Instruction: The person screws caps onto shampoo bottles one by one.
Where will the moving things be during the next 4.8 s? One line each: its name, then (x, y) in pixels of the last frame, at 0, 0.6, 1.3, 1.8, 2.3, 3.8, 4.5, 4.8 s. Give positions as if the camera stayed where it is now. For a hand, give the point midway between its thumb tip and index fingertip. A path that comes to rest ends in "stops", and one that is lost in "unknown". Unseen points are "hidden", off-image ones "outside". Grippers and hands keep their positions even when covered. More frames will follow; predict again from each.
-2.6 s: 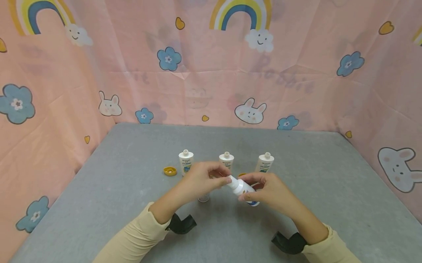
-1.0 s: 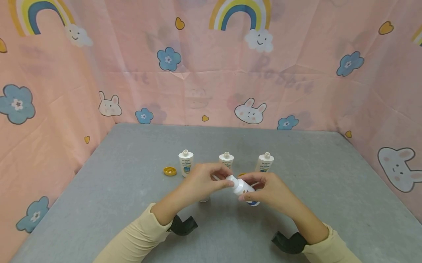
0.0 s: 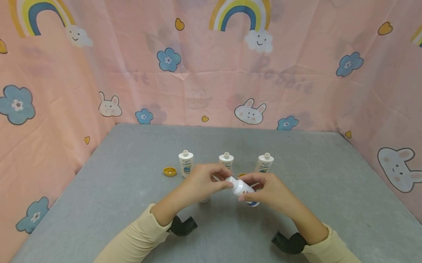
small white screw cap: (231, 182) (232, 182) (232, 181) (232, 182) (232, 182) (245, 180) stops
left hand: (239, 182) (239, 180) (240, 181) (241, 181) (240, 183) (255, 181) (244, 172) (203, 146)
right hand: (243, 189) (244, 188) (244, 188) (244, 188) (244, 189) (246, 189) (249, 183) (242, 166)

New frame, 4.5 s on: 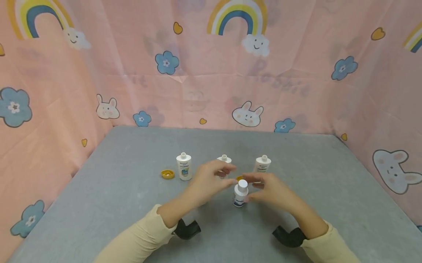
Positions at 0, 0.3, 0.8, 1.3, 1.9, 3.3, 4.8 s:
flat white shampoo bottle: (185, 167) (185, 167) (185, 167) (185, 167) (185, 168) (202, 154) (228, 189)
yellow oval cap: (167, 175) (167, 175) (167, 175) (167, 175) (168, 175) (171, 155) (204, 169)
left hand: (242, 174) (201, 148) (181, 156) (177, 163) (176, 170) (181, 156) (214, 166)
right hand: (246, 185) (240, 167) (209, 160) (196, 160) (192, 162) (207, 152) (227, 181)

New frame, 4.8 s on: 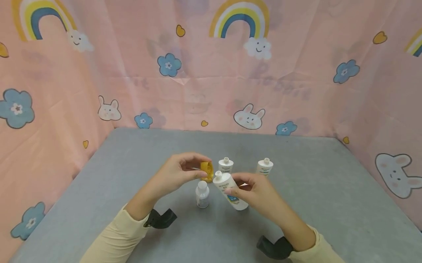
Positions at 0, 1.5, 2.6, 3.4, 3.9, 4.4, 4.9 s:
flat white shampoo bottle: (231, 191) (233, 200) stops
yellow oval cap: (207, 172) (215, 186) (213, 183) (216, 186) stops
left hand: (216, 168) (223, 186) (221, 177) (223, 179) (224, 183) stops
right hand: (229, 184) (227, 192) stops

